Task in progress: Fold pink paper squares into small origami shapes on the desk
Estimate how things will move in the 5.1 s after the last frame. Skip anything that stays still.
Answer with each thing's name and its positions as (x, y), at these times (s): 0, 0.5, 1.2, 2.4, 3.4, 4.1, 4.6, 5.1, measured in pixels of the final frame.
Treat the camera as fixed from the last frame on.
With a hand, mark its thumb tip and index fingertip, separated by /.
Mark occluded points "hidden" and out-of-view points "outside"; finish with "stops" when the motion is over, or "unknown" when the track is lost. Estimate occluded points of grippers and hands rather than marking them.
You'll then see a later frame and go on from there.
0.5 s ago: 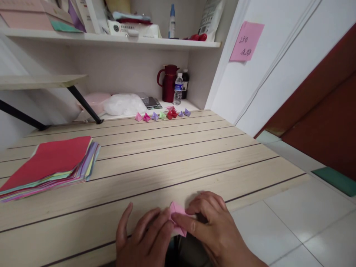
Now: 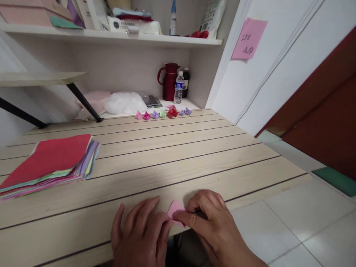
left hand: (166, 221)/(168, 221) (165, 217)/(165, 216) (170, 228)/(171, 221) (167, 226)/(172, 217) (169, 221)/(172, 219) (174, 223)/(170, 218) (165, 214)/(167, 214) (167, 212)/(166, 215)
right hand: (192, 218)/(175, 215) (185, 218)/(185, 219) (194, 221)/(182, 215) (190, 221)/(182, 214) (192, 217)/(188, 219) (189, 205)/(185, 206) (187, 209)/(186, 212) (178, 202)/(185, 209)

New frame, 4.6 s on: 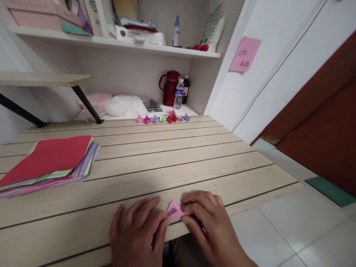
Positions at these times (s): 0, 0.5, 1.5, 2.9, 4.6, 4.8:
folded pink origami paper: (174, 212) (173, 212) (171, 214) (172, 208) (189, 189) (164, 149)
left hand: (163, 218)/(165, 219) (165, 216)/(163, 219) (161, 209)/(164, 212) (156, 249)/(171, 216) (154, 208)/(137, 173) (163, 159)/(154, 146)
right hand: (185, 214)/(184, 217) (176, 207)/(183, 214) (175, 202)/(182, 210) (189, 233)/(174, 212) (194, 193)/(195, 191) (169, 153)/(169, 152)

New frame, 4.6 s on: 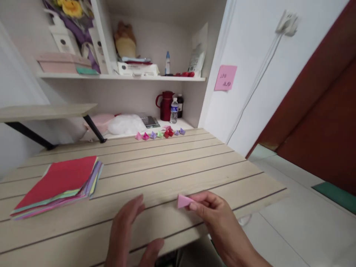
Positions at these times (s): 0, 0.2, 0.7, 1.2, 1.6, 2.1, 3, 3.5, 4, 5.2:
folded pink origami paper: (184, 201) (162, 166) (154, 152) (150, 155) (154, 159) (158, 162) (158, 161) (159, 162) (158, 162) (161, 163)
left hand: (154, 219)/(140, 189) (161, 175)/(154, 163) (154, 150)/(160, 154) (150, 154)/(152, 156) (153, 159)/(159, 161) (156, 161)/(161, 165) (156, 161)/(161, 162) (158, 160)/(164, 160) (157, 159)/(164, 158) (159, 157)/(167, 158)
right hand: (188, 205)/(189, 203) (165, 170)/(166, 168) (156, 154)/(158, 156) (161, 147)/(159, 150) (157, 154)/(153, 151) (157, 156)/(154, 156) (158, 158)/(154, 154) (160, 162)/(156, 157) (159, 163)/(155, 157) (163, 163)/(158, 153)

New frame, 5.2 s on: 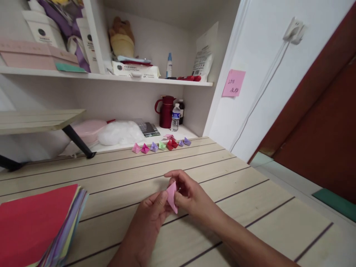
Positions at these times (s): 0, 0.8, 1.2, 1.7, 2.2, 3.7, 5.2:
folded pink origami paper: (172, 197) (169, 197) (166, 202) (167, 194) outside outside outside
left hand: (169, 189)/(178, 188) (165, 191)/(173, 192) (164, 190)/(171, 196) (172, 197)/(170, 184) outside outside outside
right hand: (173, 195)/(166, 180) (173, 192)/(169, 196) (174, 194)/(165, 198) (174, 193)/(167, 194) outside outside outside

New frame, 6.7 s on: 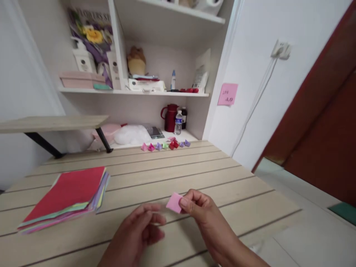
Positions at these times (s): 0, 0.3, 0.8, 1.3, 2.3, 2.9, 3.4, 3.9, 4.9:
folded pink origami paper: (175, 202) (159, 171) (155, 177) (152, 175) (159, 177) (156, 178) (161, 179) stops
left hand: (154, 199)/(157, 201) (148, 165)/(156, 169) (158, 172)/(160, 179) (152, 171)/(156, 174) (160, 176)/(162, 176) (157, 175)/(158, 177) (162, 176)/(163, 180) (162, 174)/(164, 175) (164, 177)/(164, 179)
right hand: (180, 199)/(186, 210) (167, 171)/(164, 176) (161, 178)/(158, 178) (159, 183)/(160, 183) (161, 177)/(162, 189) (156, 185)/(162, 186) (161, 180)/(169, 190) (158, 181)/(167, 188) (163, 176)/(166, 185)

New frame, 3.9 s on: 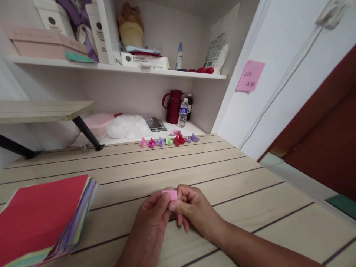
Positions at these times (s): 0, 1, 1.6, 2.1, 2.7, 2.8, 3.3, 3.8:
folded pink origami paper: (170, 196) (171, 197) (172, 194) (176, 203) (174, 195) stops
left hand: (172, 192)/(174, 191) (174, 194)/(173, 192) (176, 197)/(174, 205) (179, 202)/(177, 211) (178, 199)/(175, 206) (177, 198)/(176, 207) (172, 194)/(173, 198) (173, 195)/(173, 203)
right hand: (167, 203)/(178, 210) (173, 193)/(176, 205) (176, 191)/(176, 184) (176, 194)/(179, 203) (175, 194)/(180, 198) (175, 193)/(181, 199) (176, 194)/(176, 194) (171, 200)/(179, 208)

